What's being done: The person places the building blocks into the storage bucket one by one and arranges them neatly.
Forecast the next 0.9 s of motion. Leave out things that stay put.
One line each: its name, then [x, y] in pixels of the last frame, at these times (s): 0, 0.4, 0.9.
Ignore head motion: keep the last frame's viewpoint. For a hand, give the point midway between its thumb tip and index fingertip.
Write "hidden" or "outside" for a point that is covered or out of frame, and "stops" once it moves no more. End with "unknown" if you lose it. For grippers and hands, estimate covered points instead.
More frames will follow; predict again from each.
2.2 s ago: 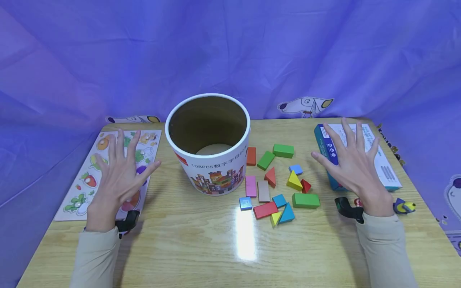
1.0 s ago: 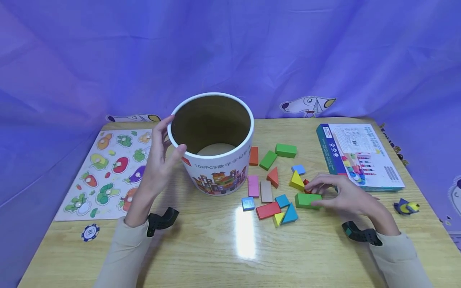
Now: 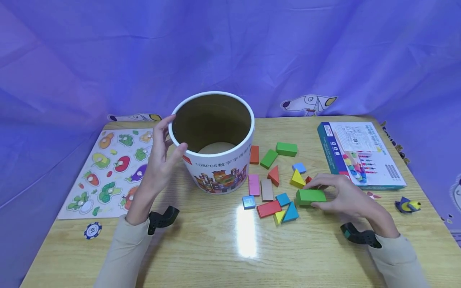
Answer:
thick green rectangular block: [311, 197] [306, 148] [242, 103]
right hand: [306, 196] [303, 150] [239, 107]

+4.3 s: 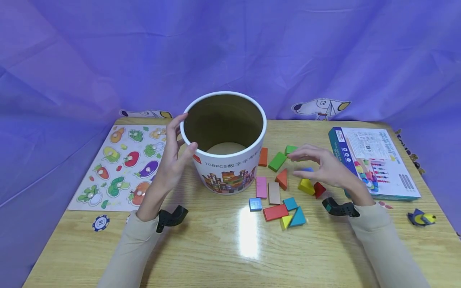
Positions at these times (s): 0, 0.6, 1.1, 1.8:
orange triangular block: [282, 178] [282, 177] [288, 171] [253, 117]
right hand: [289, 165] [280, 179] [289, 171] [254, 118]

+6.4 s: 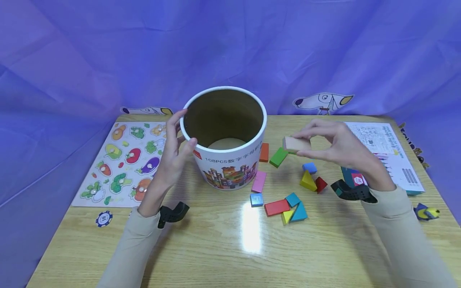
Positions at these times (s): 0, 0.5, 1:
plain wooden rectangular block: [296, 145] [250, 115] [229, 122]
right hand: [295, 147] [249, 118] [223, 123]

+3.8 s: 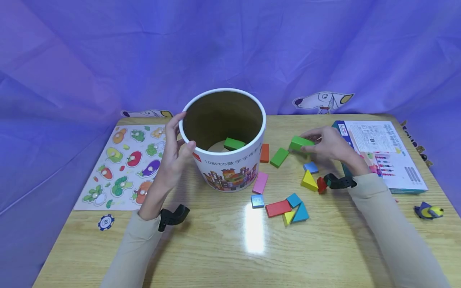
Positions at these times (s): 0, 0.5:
thick green rectangular block: [302, 145] [293, 99]
right hand: [298, 143] [289, 101]

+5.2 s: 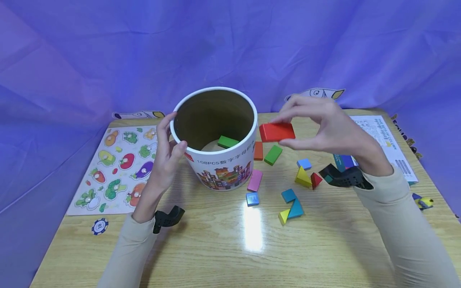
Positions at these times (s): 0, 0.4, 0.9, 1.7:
red rectangular block: [277, 131] [228, 120] [220, 127] hidden
right hand: [275, 138] [227, 123] [217, 129] [222, 127]

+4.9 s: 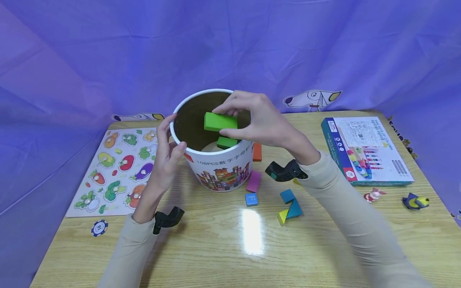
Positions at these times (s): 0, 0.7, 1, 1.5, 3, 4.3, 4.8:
flat green rectangular block: [220, 122] [218, 134] hidden hidden hidden hidden hidden
yellow triangular block: hidden hidden hidden [300, 174] [301, 177] [240, 108] [221, 122]
right hand: [217, 124] [210, 127] [215, 128] [261, 132] [294, 178] [236, 112] [215, 126]

